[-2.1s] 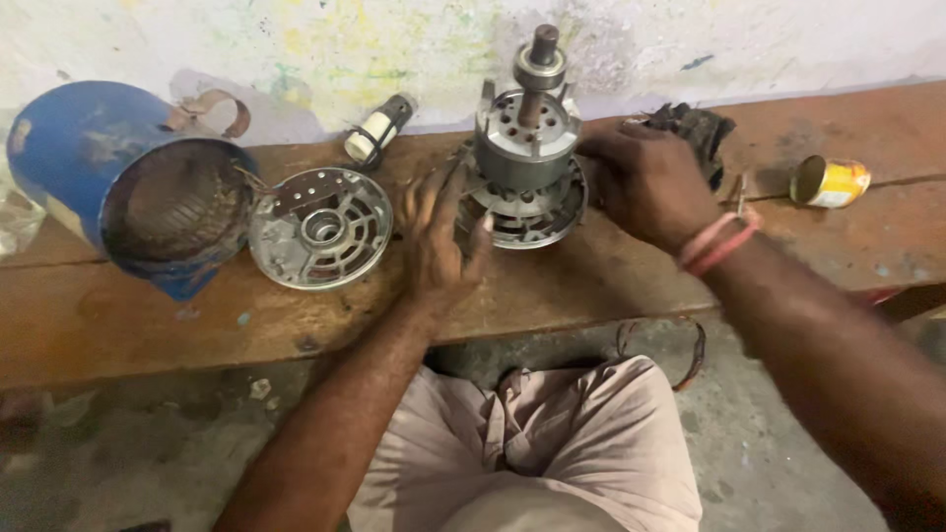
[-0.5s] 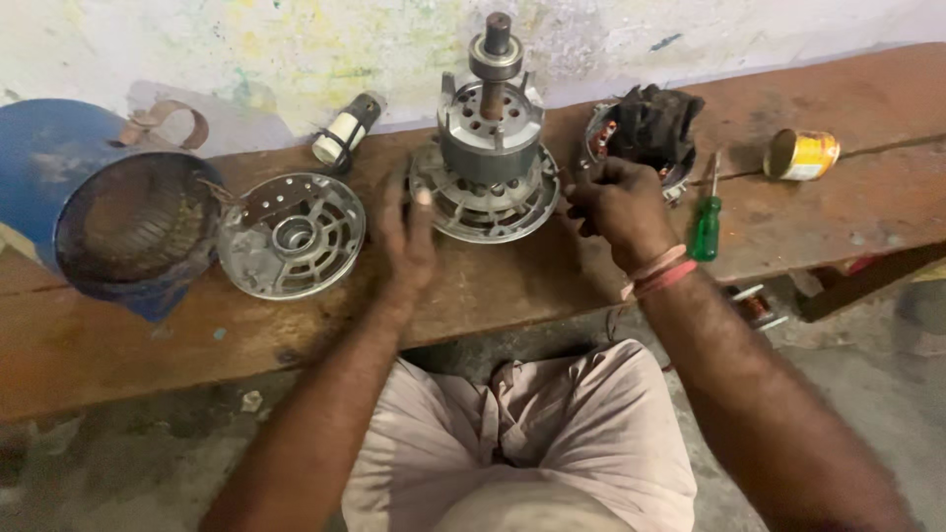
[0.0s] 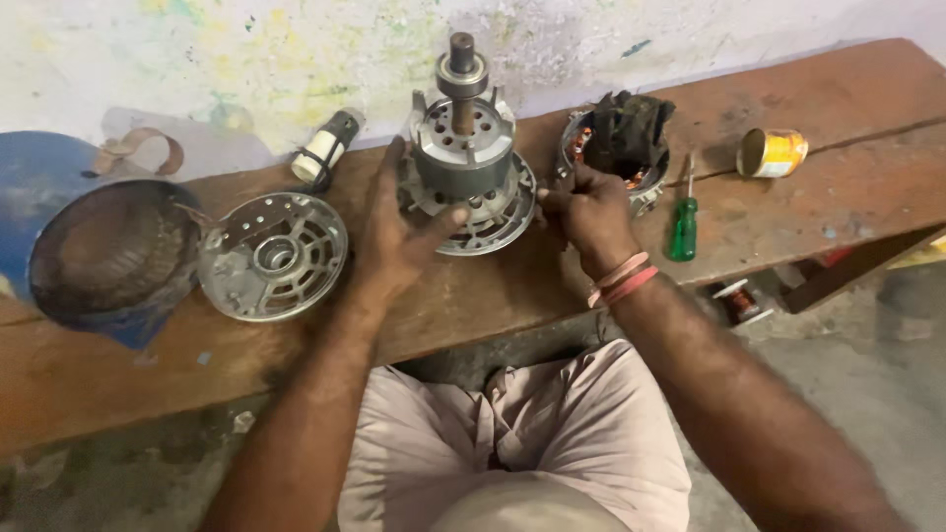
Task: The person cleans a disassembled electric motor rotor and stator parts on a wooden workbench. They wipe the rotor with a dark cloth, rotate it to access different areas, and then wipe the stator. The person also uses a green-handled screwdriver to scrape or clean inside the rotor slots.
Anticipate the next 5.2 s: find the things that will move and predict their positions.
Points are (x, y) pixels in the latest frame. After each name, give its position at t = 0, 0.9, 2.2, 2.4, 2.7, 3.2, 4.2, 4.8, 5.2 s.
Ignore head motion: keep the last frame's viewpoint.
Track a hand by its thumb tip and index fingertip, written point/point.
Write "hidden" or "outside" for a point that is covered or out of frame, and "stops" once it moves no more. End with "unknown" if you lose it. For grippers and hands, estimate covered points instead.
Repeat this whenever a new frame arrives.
left hand: (460, 212)/(400, 135) (497, 86)/(470, 38) (498, 86)/(473, 47) (498, 88)/(472, 50) (497, 92)/(468, 51) (476, 181)/(369, 78) (496, 206)/(419, 124) stops
right hand: (545, 192)/(555, 200) (549, 240)/(539, 252) (521, 229)/(537, 251) (520, 231)/(532, 252) (520, 232)/(527, 249) (577, 207)/(566, 212) (538, 163)/(542, 175) (541, 155)/(541, 168) (533, 144)/(542, 164)

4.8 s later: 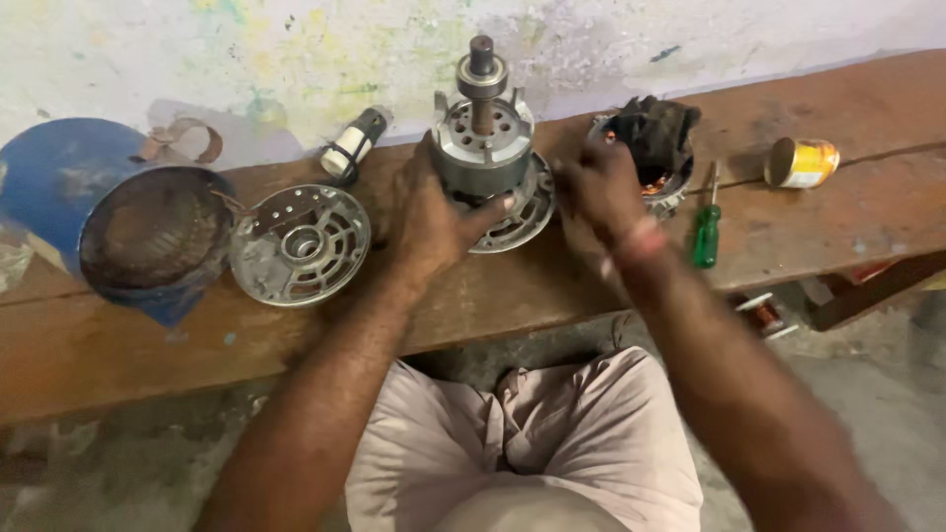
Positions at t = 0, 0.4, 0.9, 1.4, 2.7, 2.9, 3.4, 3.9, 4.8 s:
left hand: (512, 208)/(445, 132) (512, 209)/(441, 128) (515, 207)/(440, 128) (510, 205)/(459, 130) (503, 213)/(469, 148) (503, 220)/(473, 155) (496, 199)/(458, 148) (492, 199)/(465, 153) (497, 204)/(456, 149)
right hand: (559, 161)/(558, 175) (551, 151)/(560, 171) (550, 147)/(557, 153) (547, 148)/(550, 158) (563, 178)/(567, 190) (542, 155)/(550, 158) (555, 191)/(557, 211) (560, 155)/(564, 168) (562, 157)/(567, 168)

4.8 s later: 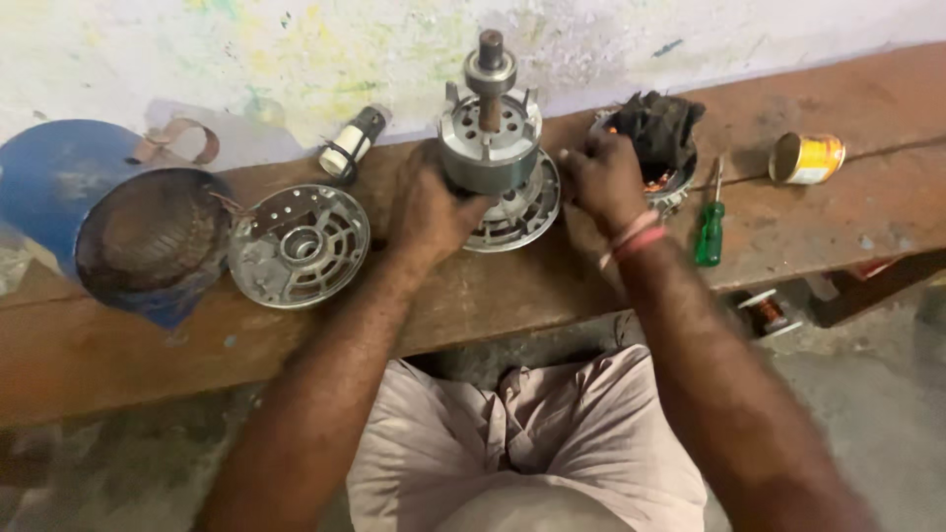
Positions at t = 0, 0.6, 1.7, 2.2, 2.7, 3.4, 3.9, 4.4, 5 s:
right hand: (562, 151)/(567, 162) (563, 200)/(563, 214) (567, 192)/(566, 205) (562, 185)/(565, 197) (564, 167)/(570, 173) (557, 177)/(557, 191) (561, 177)/(565, 191) (562, 207)/(564, 219) (580, 202)/(585, 214)

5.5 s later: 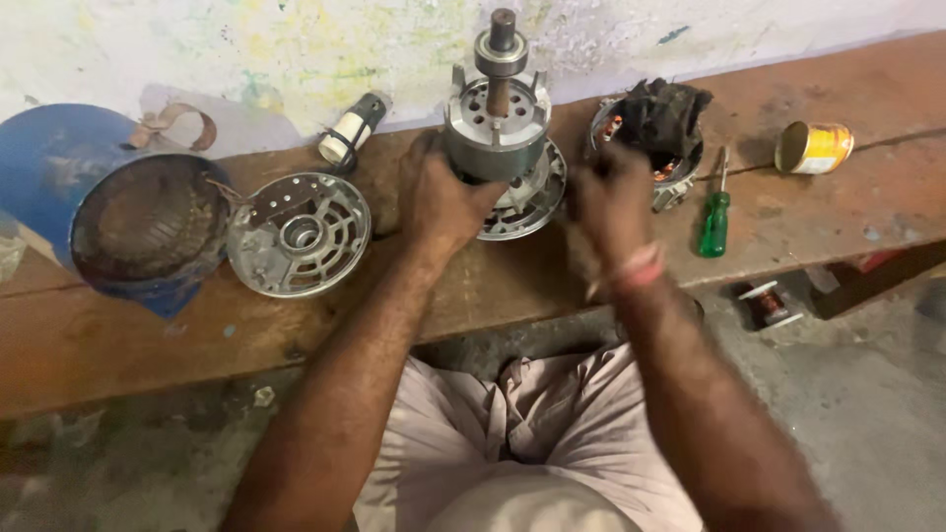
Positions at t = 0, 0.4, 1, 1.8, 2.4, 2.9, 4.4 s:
right hand: (570, 164)/(570, 169) (570, 192)/(575, 204) (570, 154)/(574, 167) (567, 201)/(568, 208) (568, 159)/(571, 170) (567, 154)/(574, 165) (566, 184)/(570, 195)

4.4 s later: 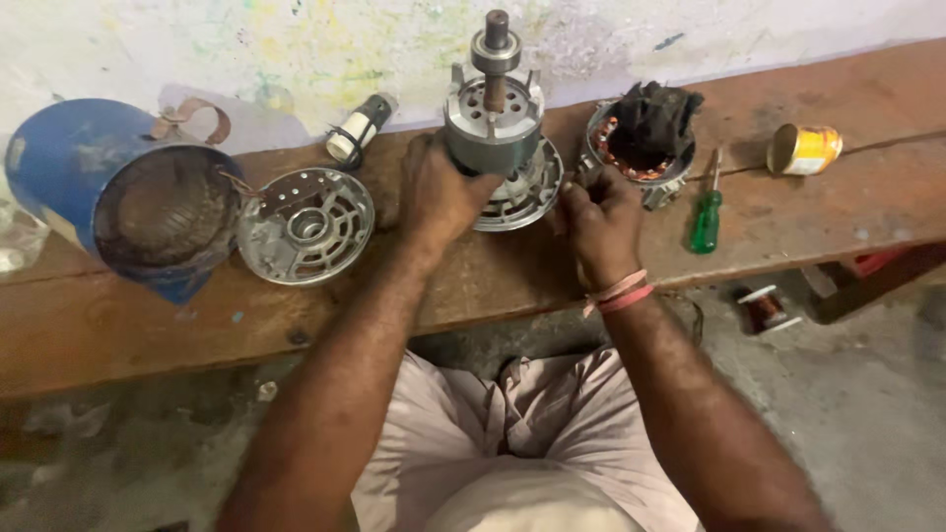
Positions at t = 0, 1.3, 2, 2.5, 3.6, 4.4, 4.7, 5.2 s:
small brown piece of sandpaper: hidden hidden hidden hidden (400, 191) (423, 196) (426, 204) (432, 213)
left hand: (502, 173)/(459, 136) (507, 174)/(459, 129) (503, 173)/(464, 142) (501, 172)/(465, 133) (423, 218)/(401, 214) (430, 189)/(424, 200) (426, 181)/(417, 186) (426, 182)/(423, 191)
right hand: (567, 179)/(571, 189) (571, 164)/(574, 165) (565, 153)/(562, 159) (564, 135)/(564, 142) (538, 211)/(567, 150) (578, 171)/(570, 130) (589, 141)/(555, 131) (491, 224)/(521, 118)

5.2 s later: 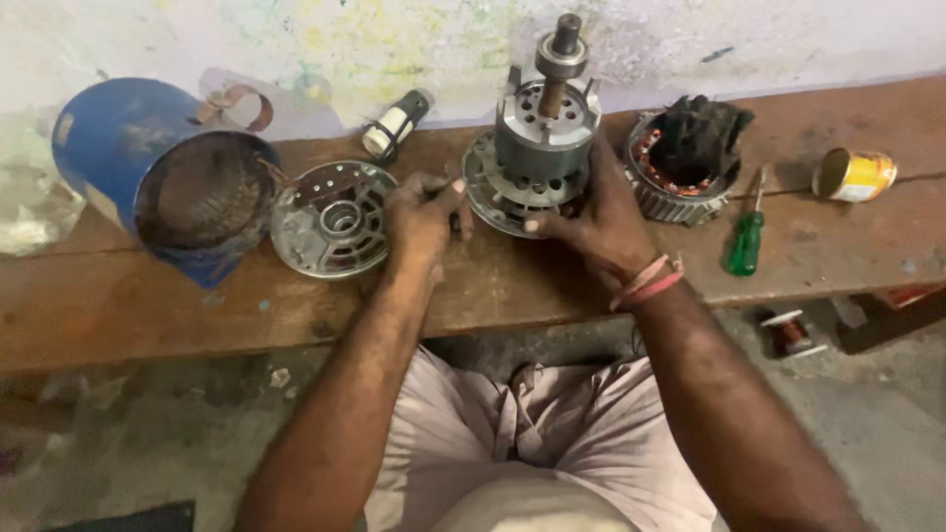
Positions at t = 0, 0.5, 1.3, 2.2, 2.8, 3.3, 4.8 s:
small brown piece of sandpaper: (463, 213) (470, 218) (456, 183) (457, 207) hidden hidden (434, 179)
left hand: (460, 181)/(455, 190) (464, 189)/(461, 202) (455, 171)/(453, 184) (452, 186)/(444, 196) (457, 157)/(452, 168) (459, 152)/(452, 154) (423, 153)/(424, 166)
right hand: (528, 229)/(566, 123) (521, 238)/(565, 121) (524, 240)/(561, 128) (530, 242)/(552, 140) (533, 244)/(558, 139) (539, 242)/(561, 136) (548, 225)/(606, 129)

